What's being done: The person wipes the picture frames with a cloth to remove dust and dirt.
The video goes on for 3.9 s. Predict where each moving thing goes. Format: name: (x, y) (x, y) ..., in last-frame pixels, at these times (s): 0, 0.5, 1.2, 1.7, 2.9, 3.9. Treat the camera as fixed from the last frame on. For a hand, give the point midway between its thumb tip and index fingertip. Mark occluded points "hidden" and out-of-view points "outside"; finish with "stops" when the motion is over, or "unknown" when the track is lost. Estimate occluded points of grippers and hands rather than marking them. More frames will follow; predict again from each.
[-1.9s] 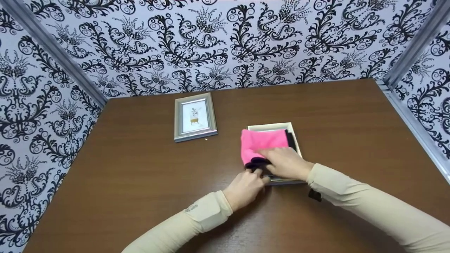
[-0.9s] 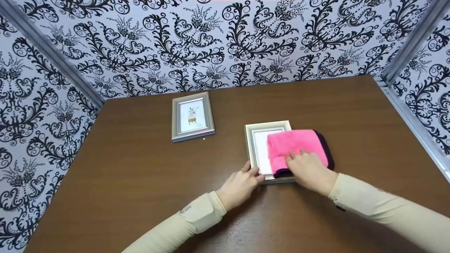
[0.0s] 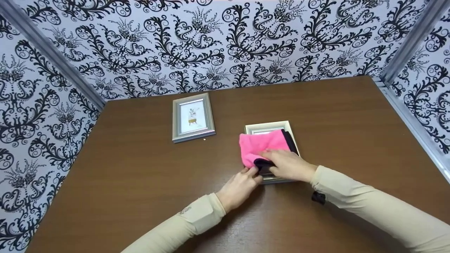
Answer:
pink cloth with black trim: (266, 148) (292, 150) (296, 157) (285, 156) (308, 159) (290, 167)
left hand: (258, 182) (257, 183) (250, 134) (252, 127) (255, 128) (257, 129)
right hand: (265, 163) (288, 166) (290, 171) (283, 172) (302, 174) (297, 181)

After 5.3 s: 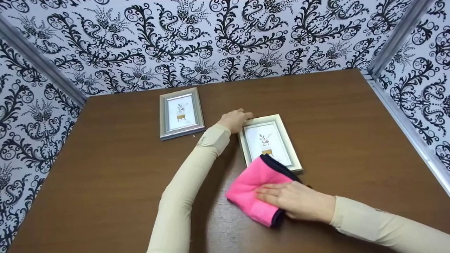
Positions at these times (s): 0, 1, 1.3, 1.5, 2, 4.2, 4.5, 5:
pink cloth with black trim: (261, 190) (275, 185) (255, 191) (256, 189) (259, 176) (248, 136) (250, 137) (254, 171)
right hand: (270, 200) (278, 196) (260, 201) (258, 199) (263, 180) (247, 142) (248, 146) (244, 181)

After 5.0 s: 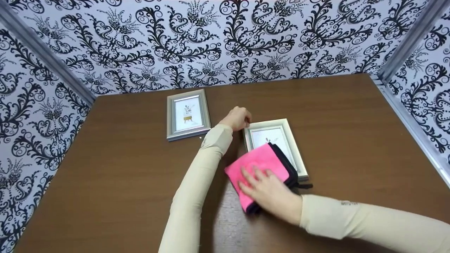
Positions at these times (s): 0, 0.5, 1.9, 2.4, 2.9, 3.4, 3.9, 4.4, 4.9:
pink cloth with black trim: (260, 175) (257, 161) (258, 143) (256, 137) (254, 125) (255, 135) (253, 127) (267, 119) (262, 121)
cream picture frame with plant print: (275, 151) (275, 151) (275, 151) (275, 151) (275, 151) (276, 151) (275, 152) (272, 158) (272, 161)
left hand: (249, 127) (250, 126) (250, 126) (244, 127) (251, 169) (265, 181) (267, 185) (254, 174) (254, 174)
right hand: (250, 185) (244, 176) (245, 153) (253, 150) (251, 133) (252, 148) (247, 137) (263, 128) (260, 135)

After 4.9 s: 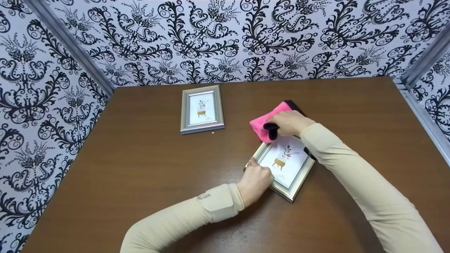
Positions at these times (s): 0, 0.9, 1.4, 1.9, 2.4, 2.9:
pink cloth with black trim: (276, 120) (278, 115) (272, 126) (273, 125) (286, 115) hidden
cream picture frame with plant print: (283, 160) (283, 160) (282, 159) (283, 159) (283, 150) hidden
right hand: (273, 133) (278, 127) (270, 139) (273, 134) (297, 115) unknown

